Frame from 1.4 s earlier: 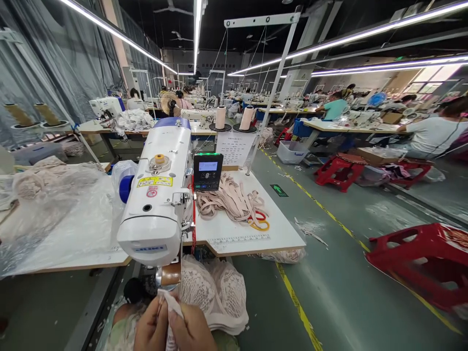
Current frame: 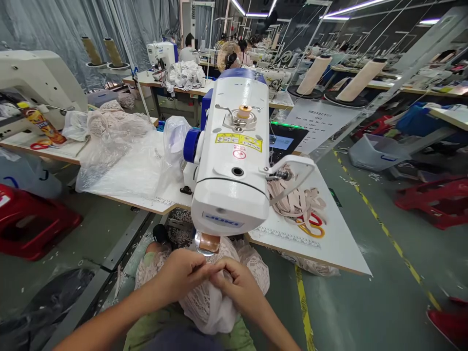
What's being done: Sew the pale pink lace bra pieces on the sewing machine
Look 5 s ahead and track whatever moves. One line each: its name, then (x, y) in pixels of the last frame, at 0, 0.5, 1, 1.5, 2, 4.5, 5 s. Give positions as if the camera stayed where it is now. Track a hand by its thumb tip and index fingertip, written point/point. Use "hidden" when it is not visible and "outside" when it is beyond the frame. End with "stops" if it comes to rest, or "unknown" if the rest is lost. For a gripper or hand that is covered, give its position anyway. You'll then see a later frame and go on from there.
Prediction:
pale pink lace bra: (211, 297) (211, 260) (211, 256) (218, 256) (218, 262) hidden (256, 263)
pale pink lace bra: (150, 270) (150, 270) (150, 270) (150, 270) (150, 270) hidden (211, 298)
left hand: (211, 266)/(191, 277) (198, 229)/(197, 232) (199, 224)/(199, 224) (195, 223)/(193, 227) (195, 283)/(183, 251) unknown
right hand: (212, 273)/(212, 275) (219, 240)/(219, 247) (220, 238)/(216, 245) (221, 240)/(224, 252) (228, 242)/(233, 254) unknown

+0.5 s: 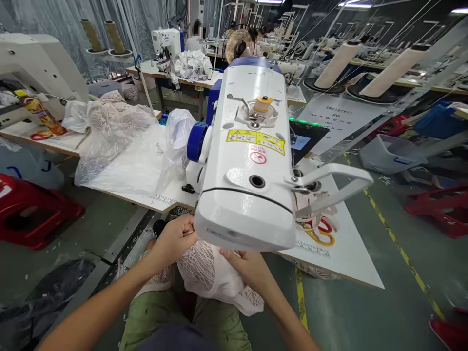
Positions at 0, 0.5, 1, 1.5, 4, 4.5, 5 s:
pale pink lace bra: (212, 273) (213, 269) (221, 269) (219, 271) hidden (260, 272) (260, 272)
pale pink lace bra: (157, 279) (157, 279) (157, 279) (157, 279) hidden (211, 311) (219, 282)
left hand: (198, 233)/(198, 235) (200, 228)/(200, 227) (196, 226)/(194, 230) (193, 287)/(182, 253) unknown
right hand: (221, 247)/(221, 254) (223, 244)/(217, 251) (223, 245)/(225, 258) (231, 248)/(235, 261) unknown

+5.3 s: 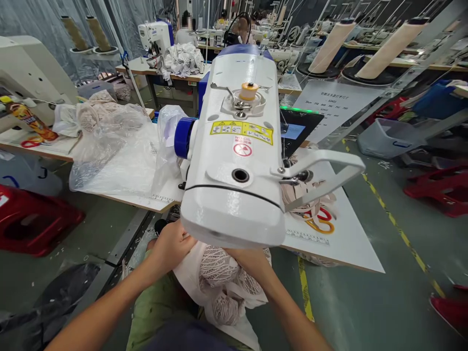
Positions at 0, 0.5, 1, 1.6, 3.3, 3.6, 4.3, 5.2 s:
pale pink lace bra: (218, 278) (214, 279) (227, 284) (220, 300) (219, 268) (218, 269) (227, 309) (217, 272)
left hand: (193, 234)/(193, 241) (189, 232)/(186, 237) (190, 244)/(191, 237) (219, 288)/(196, 297) unknown
right hand: (219, 237)/(219, 243) (218, 291)/(211, 293) (257, 296)/(248, 293) (229, 291)/(223, 287) (257, 270)/(235, 246) (245, 254)/(240, 248) (212, 303)/(208, 314) (217, 238)/(218, 248)

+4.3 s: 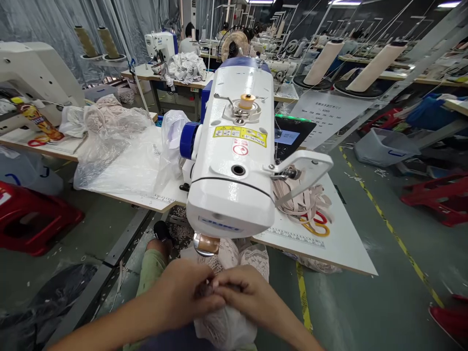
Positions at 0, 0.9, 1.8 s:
pale pink lace bra: (225, 302) (215, 267) (214, 266)
left hand: (221, 302)/(210, 292) (190, 225)/(196, 225) (176, 272)/(182, 252)
right hand: (211, 293)/(207, 304) (217, 235)/(217, 245) (240, 258)/(248, 272)

